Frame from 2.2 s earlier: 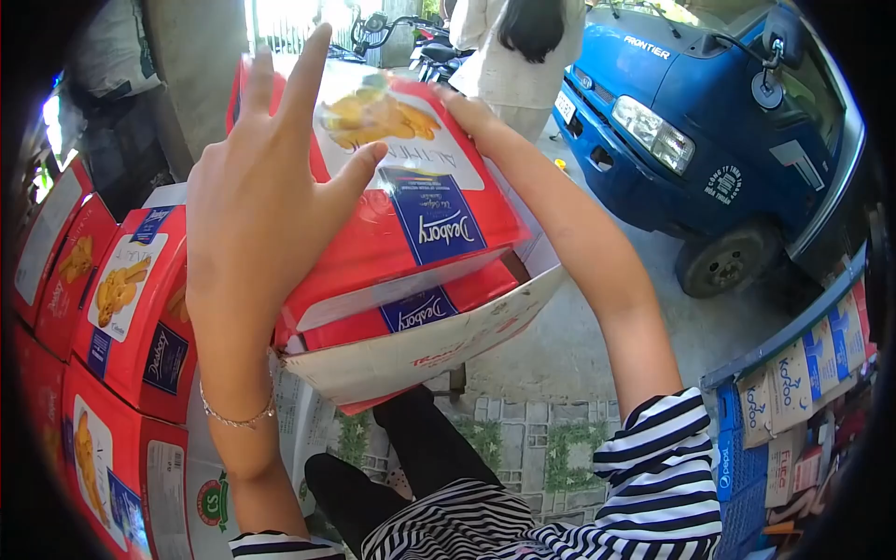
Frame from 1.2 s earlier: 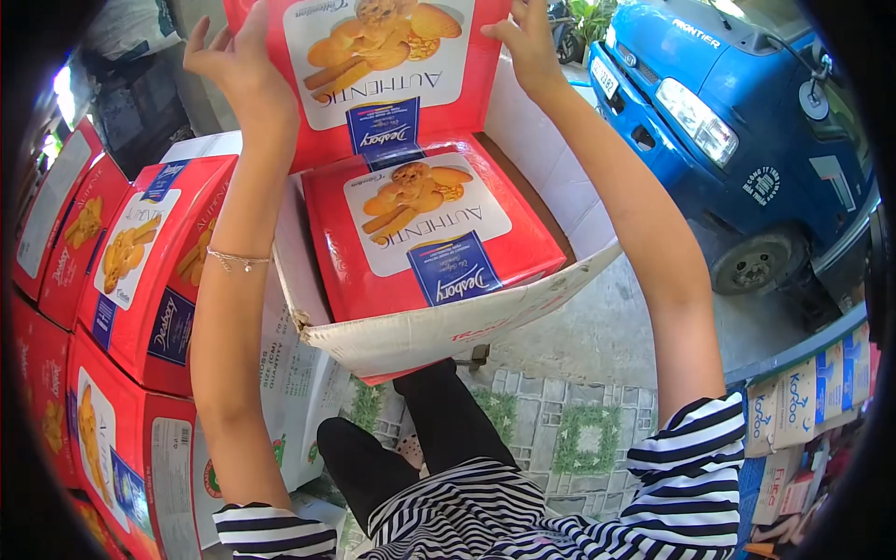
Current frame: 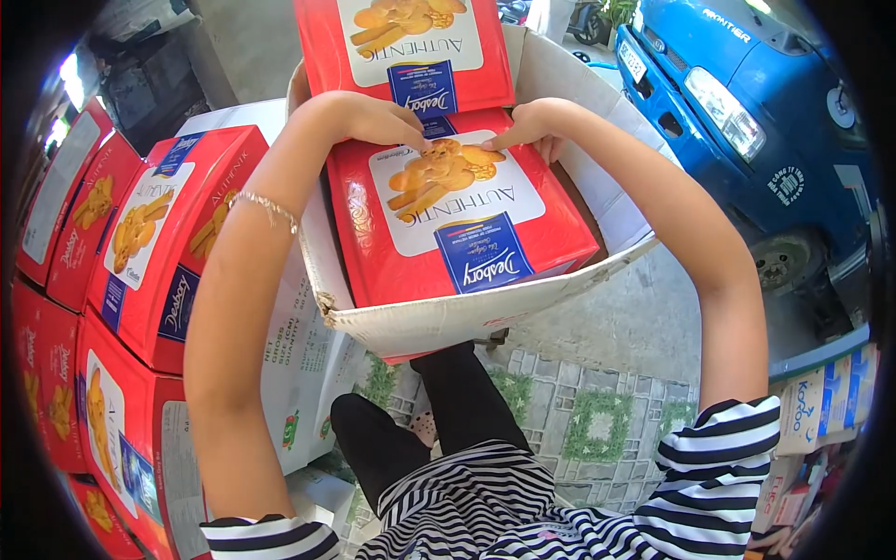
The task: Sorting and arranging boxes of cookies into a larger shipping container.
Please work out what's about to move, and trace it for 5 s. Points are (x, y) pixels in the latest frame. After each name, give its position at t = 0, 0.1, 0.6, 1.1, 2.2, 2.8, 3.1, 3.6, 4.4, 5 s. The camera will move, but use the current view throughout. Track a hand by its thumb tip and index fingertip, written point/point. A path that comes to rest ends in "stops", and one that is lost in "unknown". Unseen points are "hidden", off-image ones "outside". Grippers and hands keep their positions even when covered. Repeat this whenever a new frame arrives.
red Desbory cookie box: (403, 42) (403, 42) (398, 44) (401, 40) (406, 50) (417, 81) (416, 79) (410, 78) (348, 101) (348, 101)
red Desbory cookie box: (455, 210) (455, 209) (450, 207) (450, 210) (451, 215) (455, 210) (456, 211) (454, 208) (387, 207) (387, 207)
red Desbory cookie box: (133, 427) (133, 427) (133, 427) (133, 427) (133, 427) (133, 427) (133, 427) (133, 427) (133, 427) (132, 446)
left hand: (426, 148)/(410, 131) (417, 146)/(404, 137) (409, 132)/(396, 136) (407, 139)/(389, 125) (407, 139)/(393, 121) (393, 112)/(377, 108) (384, 63)/(382, 31) (379, 106)/(372, 57) outside outside/(167, 549)
right hand: (479, 151)/(529, 141) (485, 154)/(534, 145) (486, 163)/(521, 148) (443, 151)/(452, 101) (439, 153)/(457, 107) (446, 145)/(477, 102) (460, 109)/(503, 70) (460, 135)/(489, 102) (298, 79)/(312, 57) (169, 420)/(139, 332)

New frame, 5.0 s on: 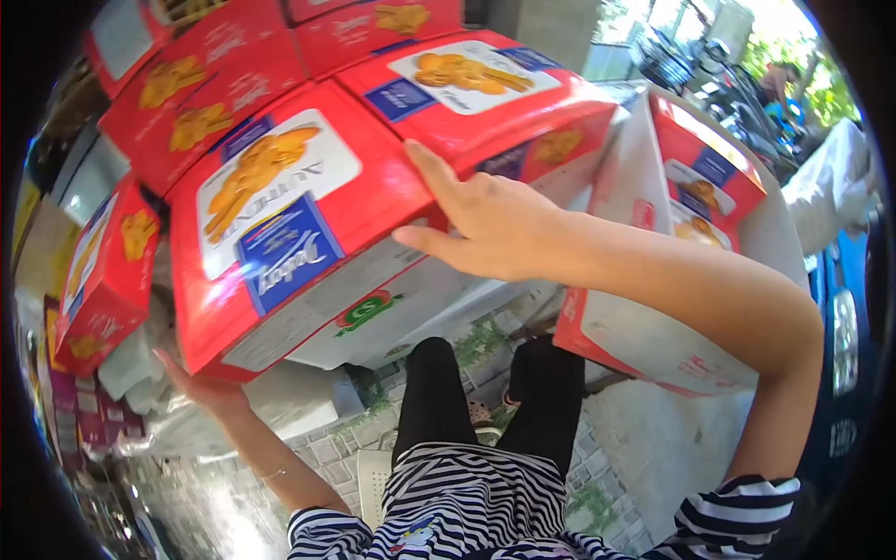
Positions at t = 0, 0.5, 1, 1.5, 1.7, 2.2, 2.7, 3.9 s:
red Desbory cookie box: (287, 217) (299, 224) (288, 239) (292, 242) (290, 239) (314, 265) (345, 247) (714, 250)
left hand: (157, 355)/(179, 322) (183, 400)/(202, 346) (188, 358)/(165, 284) (232, 399)/(218, 344) (229, 394)/(215, 341) (307, 439)/(254, 387) (327, 430)/(310, 365) (715, 230)/(737, 185)
right hand: (405, 233)/(429, 145) (409, 284)/(447, 206) (439, 313)/(448, 232) (474, 334)/(451, 286) (460, 308)/(463, 263) (454, 300)/(471, 248) (578, 358)/(610, 171) (772, 293)/(767, 311)

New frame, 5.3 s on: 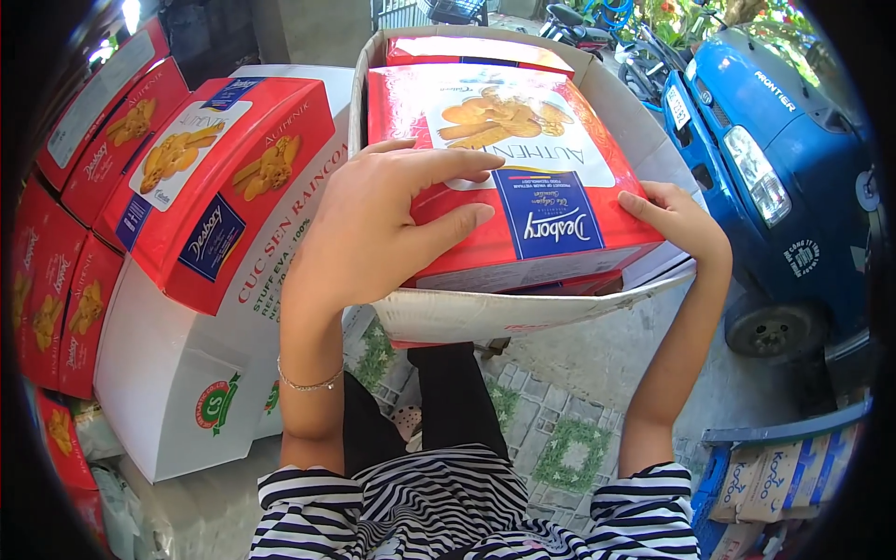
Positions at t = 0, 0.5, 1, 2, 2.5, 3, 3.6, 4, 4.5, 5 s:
red Desbory cookie box: (511, 168) (510, 161) (511, 154) (533, 164) (553, 126) (691, 116) (681, 131) (669, 140) (612, 131) (633, 137)
left hand: (471, 210)/(479, 165) (480, 212)/(482, 162) (458, 174)/(398, 112) (447, 194)/(433, 156) (449, 185)/(420, 159) (482, 196)/(436, 139) (473, 200)/(436, 152) (476, 200)/(433, 145) (473, 190)/(437, 145) (478, 193)/(438, 150)
right hand: (617, 195)/(619, 200) (612, 175)/(607, 201) (612, 167)/(619, 196) (589, 113)/(577, 145) (662, 78)/(634, 87) (812, 112)/(804, 71) (736, 55)/(738, 29) (697, 25)/(683, 4) (548, 51)/(573, 30) (591, 39)/(603, 21)

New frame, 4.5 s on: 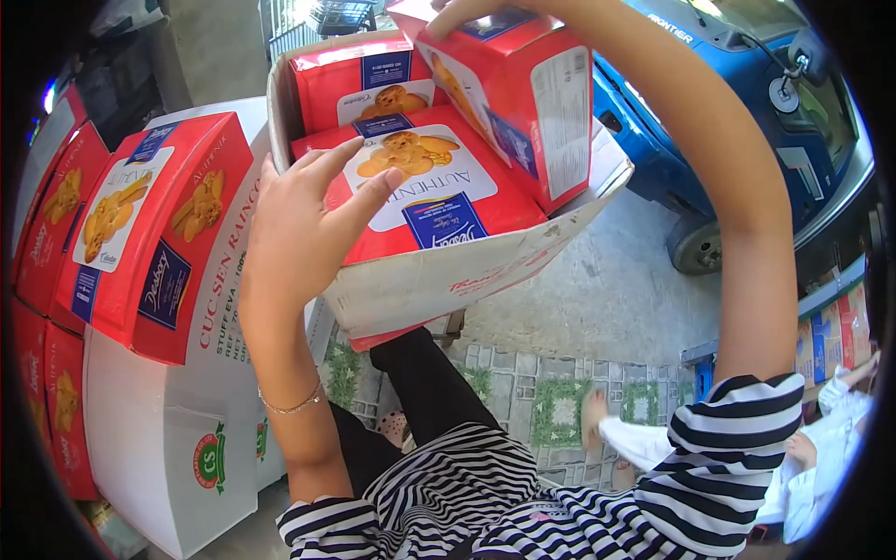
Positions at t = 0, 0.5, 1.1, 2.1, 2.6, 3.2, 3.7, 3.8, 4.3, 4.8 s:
red Desbory cookie box: (511, 98) (532, 100) (544, 137) (518, 105) stops
red Desbory cookie box: (151, 224) (151, 224) (151, 224) (151, 224) (138, 225) (133, 244) stops
left hand: (394, 176)/(352, 146) (398, 178)/(355, 151) (398, 179)/(359, 150) (224, 232)/(185, 204) (172, 303)/(111, 290) (168, 332)/(115, 321) (166, 329)/(113, 321) (157, 329)/(109, 324) stops
right hand: (440, 40)/(461, 16) (478, 20)/(489, 1) (510, 94)/(513, 73) (275, 189)/(245, 133) (224, 210)/(223, 113) (220, 210)/(199, 133) (205, 193)/(201, 130) (199, 199)/(197, 132) (190, 182)/(199, 132) (196, 168)/(203, 122)

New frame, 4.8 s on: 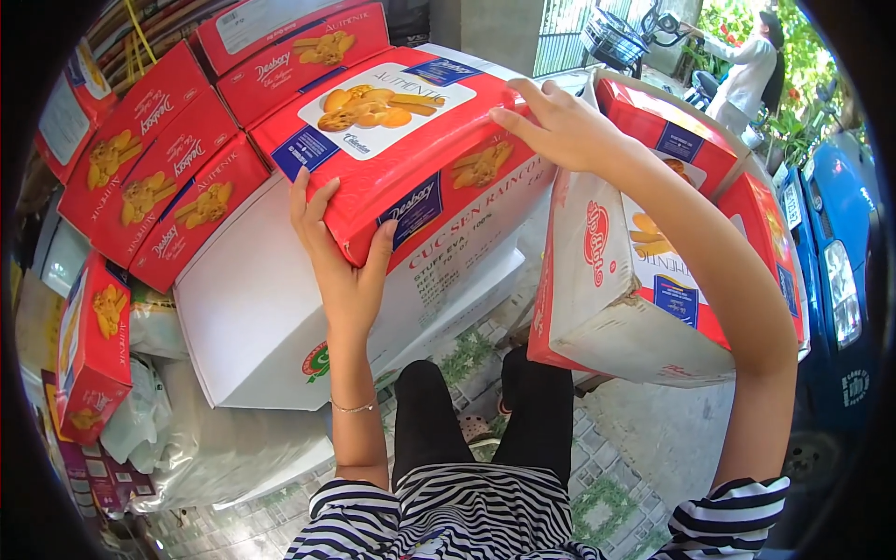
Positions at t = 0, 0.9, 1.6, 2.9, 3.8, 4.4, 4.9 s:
red Desbory cookie box: (385, 137) (390, 139) (398, 151) (397, 171) (386, 139) stops
left hand: (385, 224)/(332, 183) (385, 227)/(330, 188) (366, 243)/(311, 208) (384, 275)/(324, 238) (385, 218)/(329, 186) (381, 221)/(323, 189) (370, 219)/(315, 190)
right hand: (496, 119)/(510, 83) (509, 123)/(514, 74) (532, 85)/(546, 75) (491, 122)/(513, 88) (524, 148)/(490, 95) (537, 146)/(478, 96) (530, 144)/(477, 86)

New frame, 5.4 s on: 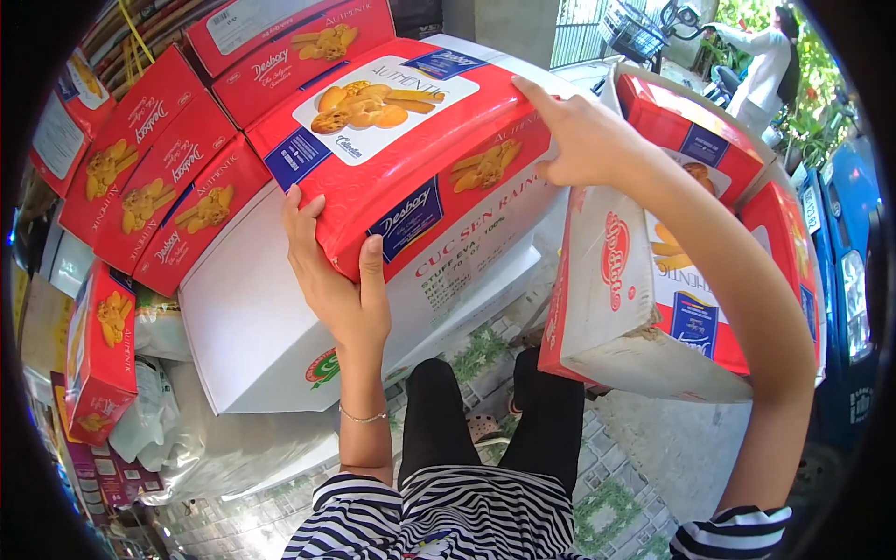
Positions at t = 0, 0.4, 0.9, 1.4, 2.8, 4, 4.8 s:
red Desbory cookie box: (781, 252) (781, 252) (782, 278) (769, 264) outside (245, 273) (247, 287)
red Desbory cookie box: (392, 137) (396, 135) (415, 132) stops
left hand: (376, 230)/(315, 199) (370, 231)/(315, 197) (782, 273)/(824, 218) (690, 248)/(729, 223) unknown
right hand: (551, 160)/(528, 81) (641, 125)/(647, 94) (804, 309)/(828, 278) (780, 329)/(809, 268) unknown

